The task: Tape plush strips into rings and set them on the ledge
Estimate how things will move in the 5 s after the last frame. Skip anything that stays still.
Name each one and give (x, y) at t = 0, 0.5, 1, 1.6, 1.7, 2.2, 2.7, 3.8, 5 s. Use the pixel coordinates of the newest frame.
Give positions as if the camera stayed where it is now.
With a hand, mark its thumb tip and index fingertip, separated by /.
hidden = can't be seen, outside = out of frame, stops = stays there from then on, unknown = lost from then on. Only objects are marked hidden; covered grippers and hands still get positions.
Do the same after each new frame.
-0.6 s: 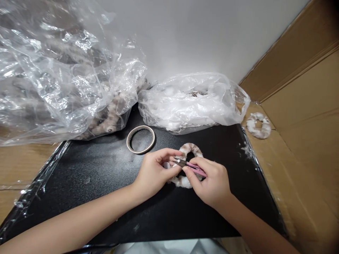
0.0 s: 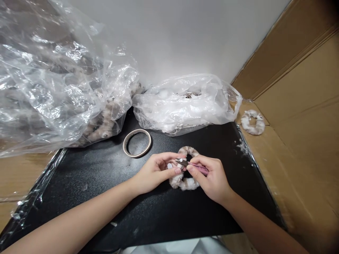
pink thread snips: (194, 167) (195, 166) (196, 167) (196, 166) (196, 166) (199, 165) (197, 167) (198, 166) (277, 154)
spotted plush ring: (185, 169) (187, 181) (188, 183) (188, 183) (188, 183) (188, 183) (188, 183) (189, 183) (186, 168)
left hand: (184, 170)/(186, 159) (182, 168)/(178, 178) (183, 170)/(179, 179) (183, 170)/(178, 179) (183, 170)/(178, 180) (184, 168)/(176, 180) (184, 169)/(179, 179) (185, 170)/(177, 181) (182, 163)/(181, 151)
right hand: (187, 167)/(189, 171) (188, 167)/(190, 169) (186, 167)/(191, 173) (184, 167)/(189, 171) (184, 167)/(189, 172) (187, 163)/(189, 172) (187, 167)/(192, 173) (188, 166)/(193, 174) (176, 180)/(179, 175)

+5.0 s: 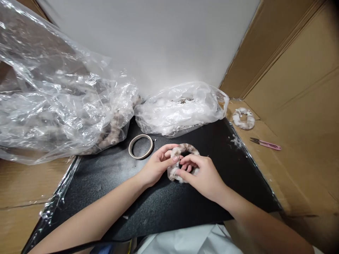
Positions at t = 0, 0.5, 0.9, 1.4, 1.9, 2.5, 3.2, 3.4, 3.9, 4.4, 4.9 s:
spotted plush ring: (184, 162) (184, 162) (183, 162) (189, 154) (187, 165) (179, 162) (174, 159) (173, 162) (171, 161) (179, 162) (180, 170)
left hand: (180, 158)/(179, 148) (178, 156)/(177, 148) (177, 157)/(177, 149) (180, 172)/(185, 163) (182, 170)/(175, 181) (179, 170)/(174, 178) (181, 173)/(182, 171) (181, 168)/(181, 170) (177, 161)/(175, 159) (176, 161)/(175, 160) (174, 158)/(174, 160)
right hand: (176, 173)/(179, 169) (177, 167)/(181, 171) (176, 162)/(184, 165) (184, 163)/(185, 170) (191, 177)/(186, 180) (184, 169)/(188, 169) (182, 170)/(184, 173) (179, 169)/(182, 166) (186, 162)/(180, 153) (183, 157)/(184, 163) (190, 148)/(181, 149)

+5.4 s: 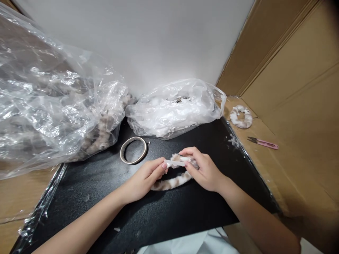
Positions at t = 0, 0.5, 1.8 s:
spotted plush ring: (174, 173) (261, 104) (247, 116)
left hand: (169, 163)/(165, 176) (165, 159)/(173, 158) (139, 158)/(136, 161)
right hand: (186, 162)/(180, 155) (271, 88)/(267, 85) (149, 161)/(142, 148)

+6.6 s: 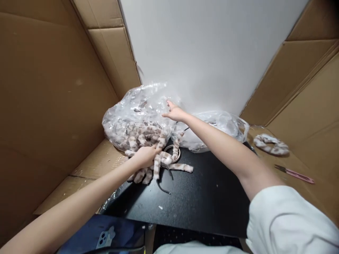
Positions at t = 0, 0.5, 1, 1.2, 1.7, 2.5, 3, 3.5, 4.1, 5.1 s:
bundle of spotted plush strips: (151, 157) (147, 162) (144, 159) (141, 160) (143, 158) (134, 162) stops
single spotted plush strip: (177, 143) (177, 143) (178, 150) (177, 150) (198, 122) (188, 148) (181, 145) (191, 153) (202, 161) (193, 166)
left hand: (152, 159)/(161, 154) (154, 168)/(159, 154) (151, 166)/(156, 162) (146, 167)/(151, 162) (143, 167)/(143, 156) (183, 143)/(174, 153) (160, 135)/(149, 146) unknown
right hand: (163, 115)/(165, 101) (174, 164)/(171, 158) (181, 140)/(180, 141) (176, 161)/(173, 157) (212, 115)/(212, 121) (199, 155)/(198, 159) (222, 159)/(222, 165) (228, 155)/(225, 150) (218, 161)/(217, 156) (215, 167)/(210, 166)

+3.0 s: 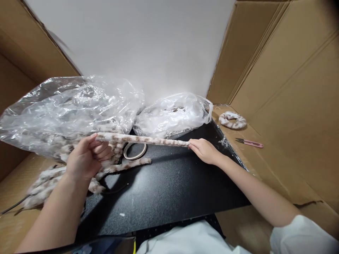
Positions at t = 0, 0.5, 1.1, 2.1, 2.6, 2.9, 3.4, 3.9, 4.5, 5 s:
single spotted plush strip: (142, 140) (156, 145) (171, 151) (161, 159) (160, 160) (160, 160) (161, 161) (158, 163) stops
right hand: (188, 146)/(189, 151) (190, 141)/(187, 136) (184, 149)/(183, 144) (181, 155)/(177, 156) (178, 158)/(174, 158) (178, 157)/(175, 154) (177, 160)/(175, 157) (175, 162)/(172, 157) (178, 158)/(177, 157) (175, 162)/(174, 161)

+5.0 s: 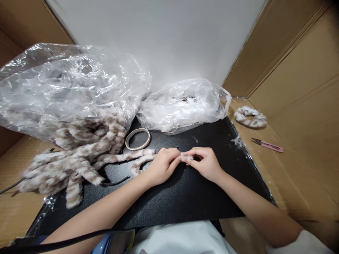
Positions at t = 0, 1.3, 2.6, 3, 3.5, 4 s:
left hand: (182, 157)/(179, 166) (184, 155)/(183, 163) (182, 152)/(176, 162) (182, 154)/(174, 164) (177, 168)/(172, 169) (169, 148)/(161, 157)
right hand: (182, 159)/(181, 157) (183, 156)/(180, 155) (188, 153)/(185, 154) (185, 155)/(185, 158) (195, 166)/(195, 162) (190, 151)/(185, 149)

